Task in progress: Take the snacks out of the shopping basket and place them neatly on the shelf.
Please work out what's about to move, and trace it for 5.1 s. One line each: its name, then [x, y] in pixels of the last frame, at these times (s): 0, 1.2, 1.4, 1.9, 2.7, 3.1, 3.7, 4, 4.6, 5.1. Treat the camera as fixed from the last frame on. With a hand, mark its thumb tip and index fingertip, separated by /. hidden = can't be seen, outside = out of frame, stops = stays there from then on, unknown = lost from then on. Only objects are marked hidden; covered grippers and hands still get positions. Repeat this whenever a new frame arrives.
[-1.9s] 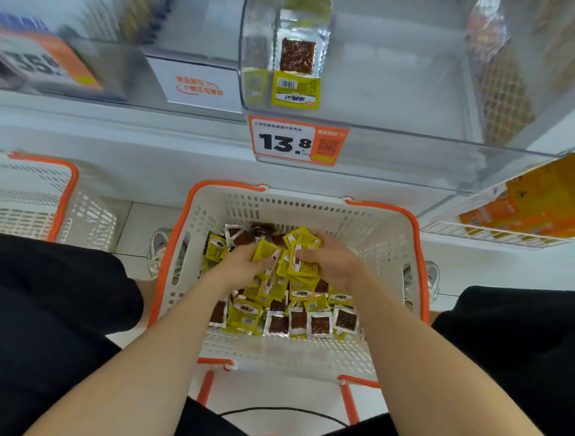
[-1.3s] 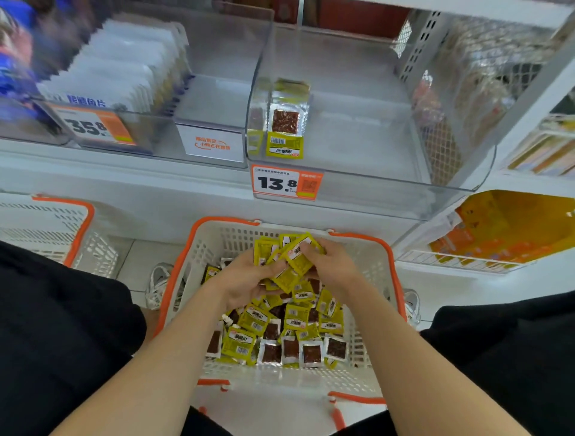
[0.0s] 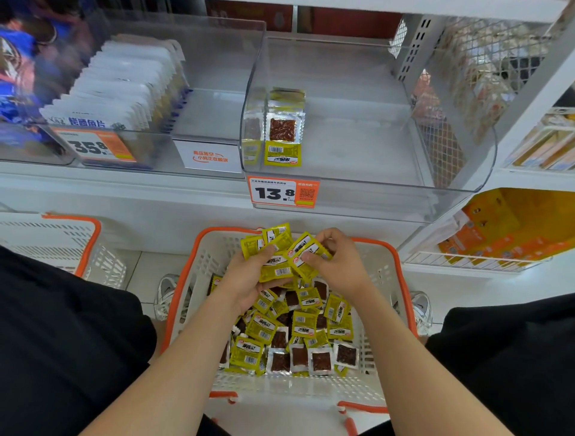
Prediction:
bunch of yellow snack packets: [283, 253] [281, 259] [285, 255] [284, 255] [288, 255] [296, 254] [303, 244] [299, 252] [295, 246] [296, 242]
left hand: [274, 248]/[279, 246] [282, 245]/[287, 247] [284, 245]/[288, 246] [278, 250]/[273, 260] [281, 247]/[276, 240] [281, 238]/[293, 246] [278, 252]/[286, 241] [283, 242]/[287, 237] [286, 240]/[292, 224] [306, 249]/[306, 224]
right hand: [302, 255]/[313, 244] [288, 268]/[287, 245] [293, 260]/[297, 242] [294, 271]/[300, 235] [299, 254]/[290, 257] [306, 249]/[302, 252] [323, 234]/[318, 233] [309, 244]/[302, 241] [309, 243]/[304, 246] [308, 241]/[297, 244]

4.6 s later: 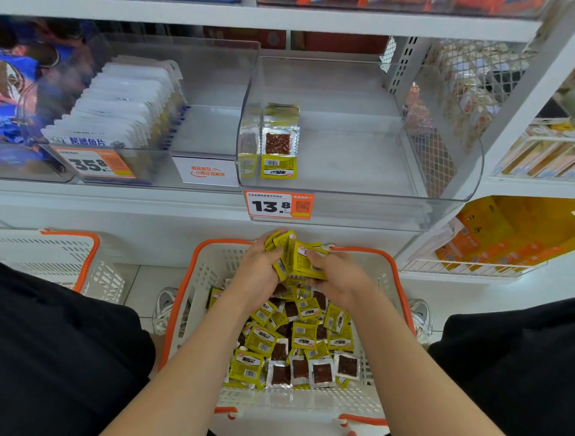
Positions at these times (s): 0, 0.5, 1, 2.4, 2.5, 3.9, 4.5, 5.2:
bunch of yellow snack packets: [293, 257] [294, 252] [290, 253] [315, 128] [318, 128] [282, 139] [283, 131] [287, 130]
left hand: [283, 251]/[289, 235] [304, 260]/[303, 235] [317, 252]/[296, 235] [304, 75]/[328, 114] [301, 78]/[329, 117] [264, 126]/[271, 107] [254, 137]/[267, 104] [260, 131]/[267, 110]
right hand: [307, 253]/[302, 256] [305, 251]/[295, 255] [316, 276]/[307, 279] [315, 134]/[319, 98] [322, 135]/[336, 111] [271, 159]/[298, 129] [278, 151]/[298, 99] [275, 153]/[296, 139]

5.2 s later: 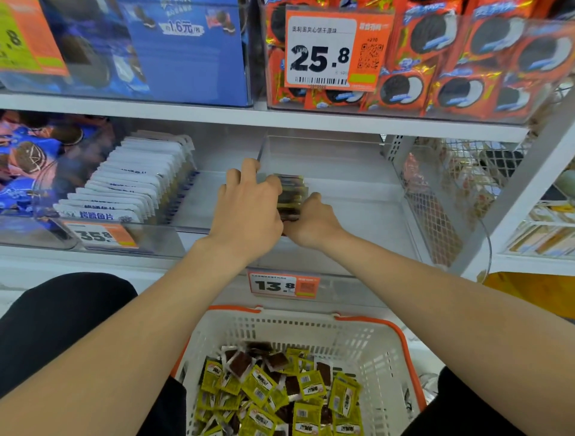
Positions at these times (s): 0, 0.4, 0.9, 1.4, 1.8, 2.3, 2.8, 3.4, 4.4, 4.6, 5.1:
bunch of yellow snack packets: [291, 198] [290, 200] [284, 197] [282, 192] [284, 194] [284, 193] [282, 215] stops
bunch of yellow snack packets: hidden hidden hidden hidden hidden hidden hidden hidden hidden [268, 419] [273, 397]
left hand: [265, 209]/[273, 188] [270, 218]/[278, 213] [256, 223]/[247, 183] [259, 219]/[244, 200] [257, 220]/[246, 204] [259, 223]/[246, 199] [261, 381]/[251, 386] [252, 394]/[267, 370] [252, 433]/[260, 414] [266, 416]/[270, 405] [279, 392]/[268, 376]
right hand: [279, 224]/[300, 209] [278, 225]/[288, 224] [275, 215]/[294, 202] [277, 211]/[281, 193] [276, 217]/[275, 199] [283, 213]/[298, 206] [318, 378]/[330, 388] [328, 395]/[309, 365] outside/[310, 427] [302, 414]/[306, 401] [272, 401]/[286, 386]

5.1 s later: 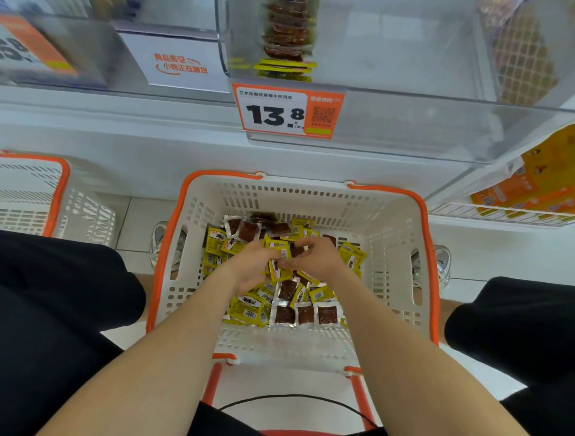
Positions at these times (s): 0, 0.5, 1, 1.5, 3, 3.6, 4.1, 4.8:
bunch of yellow snack packets: [279, 259] [267, 266] [256, 240] [272, 232] [267, 257] [261, 250] [252, 213] [254, 200]
left hand: [285, 255]/[273, 242] [273, 261]/[278, 252] [251, 220]/[265, 221] [263, 222]/[273, 221] [268, 257]/[268, 246] [265, 230]/[274, 235] [258, 216]/[266, 188] [267, 201]/[266, 168]
right hand: [278, 262]/[292, 250] [300, 317]/[295, 307] [268, 245]/[261, 240] [286, 230]/[293, 228] [281, 318]/[285, 281] [273, 237]/[302, 229] [293, 208]/[280, 201] [320, 180]/[314, 158]

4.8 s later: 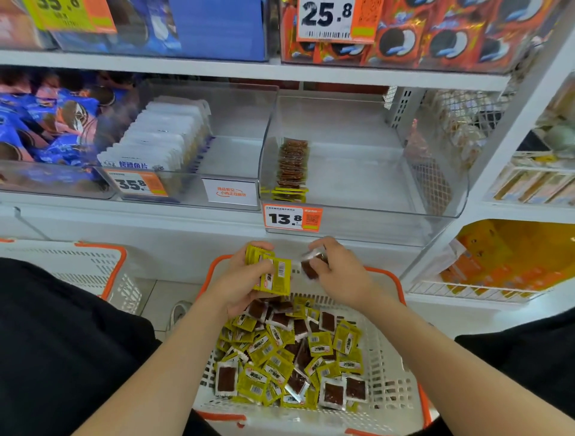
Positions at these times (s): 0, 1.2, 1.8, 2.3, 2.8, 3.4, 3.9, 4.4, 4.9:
bunch of yellow snack packets: [293, 164] [293, 164] [293, 159] [293, 155] [297, 150] [293, 156] stops
bunch of yellow snack packets: [270, 271] [284, 199] [316, 144] [348, 189] [304, 207] [286, 188] [291, 180] stops
left hand: [278, 273]/[277, 250] [303, 192]/[306, 154] [321, 127]/[323, 122] [299, 200]/[318, 193] [286, 160]/[296, 156] [266, 178]/[278, 147] [306, 217]/[309, 218] [265, 328]/[277, 324] [256, 384]/[261, 359]
right hand: [313, 258]/[309, 244] [309, 214]/[305, 193] [301, 152]/[334, 130] [344, 186]/[351, 177] [317, 204]/[311, 181] [281, 193]/[291, 185] [321, 163]/[323, 177] [326, 319]/[330, 325] [276, 372]/[290, 350]

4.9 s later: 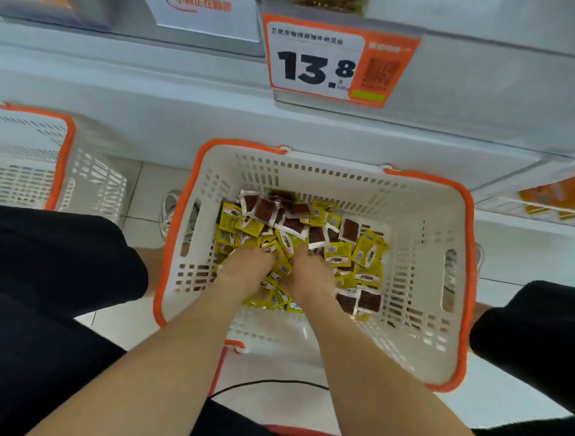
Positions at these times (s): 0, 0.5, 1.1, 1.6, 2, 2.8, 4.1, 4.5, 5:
bunch of yellow snack packets: hidden [281, 245] [278, 249] [265, 234] [279, 236] [264, 229] [280, 213] [265, 201] outside
left hand: [261, 290]/[267, 265] [269, 256]/[269, 233] [273, 254]/[277, 244] [267, 227]/[269, 220] [291, 225]/[293, 219] [268, 210]/[276, 207] [271, 190]/[288, 193] [278, 168]/[299, 175] unknown
right hand: [284, 281]/[301, 259] [307, 245]/[308, 234] [286, 253]/[297, 240] [291, 248]/[306, 236] [286, 240]/[294, 239] [308, 250]/[309, 252] [299, 215]/[295, 207] [280, 210]/[267, 186] [370, 79]/outside

